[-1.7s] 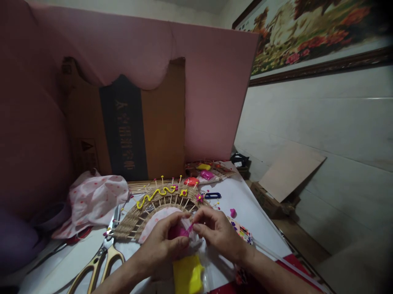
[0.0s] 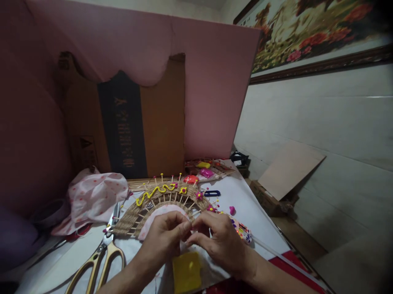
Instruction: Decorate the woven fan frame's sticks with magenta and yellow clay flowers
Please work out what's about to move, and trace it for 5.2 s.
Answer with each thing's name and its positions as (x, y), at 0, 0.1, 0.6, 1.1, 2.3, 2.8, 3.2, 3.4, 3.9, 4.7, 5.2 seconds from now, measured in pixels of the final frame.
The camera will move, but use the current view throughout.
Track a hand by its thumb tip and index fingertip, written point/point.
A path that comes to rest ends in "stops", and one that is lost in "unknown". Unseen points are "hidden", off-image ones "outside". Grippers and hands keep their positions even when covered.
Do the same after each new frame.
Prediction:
small pinch of magenta clay: (191, 233) (191, 230) (190, 232) hidden (184, 220) (196, 216) (195, 216) (195, 214) (196, 203) (198, 187) hidden
left hand: (194, 221)/(188, 233) (191, 217)/(186, 230) (194, 223)/(189, 235) (195, 226)/(190, 238) (184, 217)/(185, 227) (185, 219)/(185, 217) (181, 212)/(182, 221) (183, 218)/(183, 217) (168, 187)/(166, 185) (166, 180)/(170, 181) (169, 182)/(171, 184)
right hand: (191, 236)/(195, 235) (191, 234)/(190, 229) (195, 229)/(191, 230) (198, 230)/(192, 235) (197, 215)/(197, 220) (197, 216)/(196, 215) (200, 214)/(195, 214) (196, 212)/(196, 216) (194, 202)/(196, 205) (194, 186)/(196, 188) (194, 188)/(195, 191)

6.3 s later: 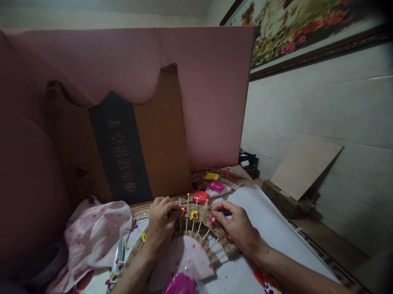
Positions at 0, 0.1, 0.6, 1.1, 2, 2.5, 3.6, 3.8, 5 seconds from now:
left hand: (180, 209)/(182, 212) (179, 209)/(182, 210) (176, 204)/(164, 189) (178, 206)/(163, 189) (178, 206)/(168, 192) (177, 206)/(167, 193) (177, 205)/(167, 192) (176, 203)/(167, 192) (156, 201)/(155, 191)
right hand: (214, 211)/(212, 214) (214, 211)/(212, 213) (215, 211)/(212, 214) (214, 211)/(211, 214) (214, 211)/(211, 215) (214, 211)/(212, 215) (225, 187)/(225, 190) (239, 182)/(238, 184) (255, 217)/(254, 216)

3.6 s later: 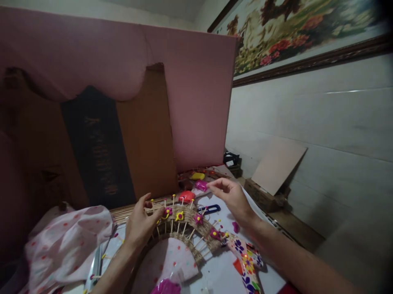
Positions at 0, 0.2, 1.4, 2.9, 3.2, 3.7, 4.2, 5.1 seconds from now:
left hand: (162, 206)/(152, 194) (161, 205)/(152, 194) (139, 204)/(139, 194) (155, 209)/(155, 208) (154, 209)/(156, 211) (147, 206)/(153, 205) (148, 212)/(158, 210) (135, 205)/(140, 200)
right hand: (209, 186)/(209, 189) (221, 180)/(221, 182) (235, 213)/(235, 212) (170, 204)/(174, 210) (176, 201)/(181, 207) (179, 202)/(179, 203) (171, 210)/(167, 212) (162, 211)/(162, 211)

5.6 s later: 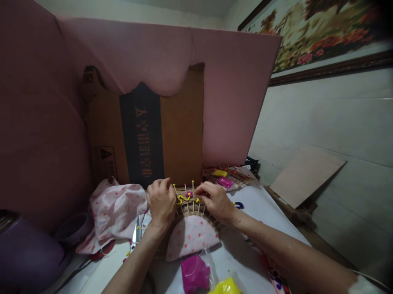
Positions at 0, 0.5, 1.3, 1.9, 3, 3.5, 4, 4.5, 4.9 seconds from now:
left hand: (170, 185)/(171, 180) (203, 193)/(200, 201) (203, 190)/(200, 194) (212, 200)/(205, 210) (189, 180)/(183, 185) (184, 194)/(184, 195) (185, 192)/(188, 193) (187, 197)/(188, 198) (189, 196)/(189, 196)
right hand: (198, 194)/(195, 196) (204, 196)/(199, 187) (204, 190)/(200, 193) (212, 202)/(205, 206) (216, 187)/(210, 184) (206, 185)/(203, 187) (200, 187)/(199, 187) stops

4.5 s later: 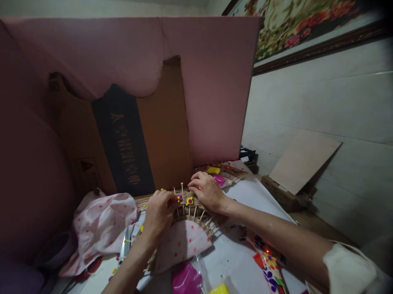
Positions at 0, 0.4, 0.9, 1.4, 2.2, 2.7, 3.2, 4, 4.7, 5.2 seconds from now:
left hand: (176, 202)/(177, 203) (178, 201)/(178, 201) (177, 201)/(176, 202) (178, 202)/(179, 203) (161, 196)/(163, 189) (162, 197)/(163, 190) stops
right hand: (190, 188)/(189, 189) (189, 190)/(188, 191) (186, 200)/(185, 200) (188, 205)/(182, 205) (184, 212)/(176, 205) (183, 210)/(175, 205) (187, 209)/(177, 202) (186, 212)/(175, 205) (188, 207)/(177, 202) (189, 206)/(177, 201)

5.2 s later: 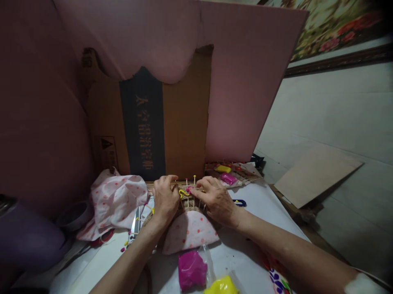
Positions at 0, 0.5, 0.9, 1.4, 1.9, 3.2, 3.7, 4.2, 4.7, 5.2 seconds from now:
left hand: (174, 185)/(178, 180) (175, 185)/(178, 180) (174, 185)/(178, 180) (175, 185)/(178, 180) (175, 185)/(178, 180) (162, 170)/(159, 166) (141, 212)/(140, 210) (148, 229)/(146, 211) (155, 224)/(153, 215) (169, 231)/(167, 223)
right hand: (201, 197)/(190, 190) (202, 201)/(191, 195) (202, 200)/(190, 193) (199, 200)/(189, 193) (196, 197)/(186, 191) (270, 214)/(261, 213) (265, 219)/(258, 220) (260, 222)/(255, 223) stops

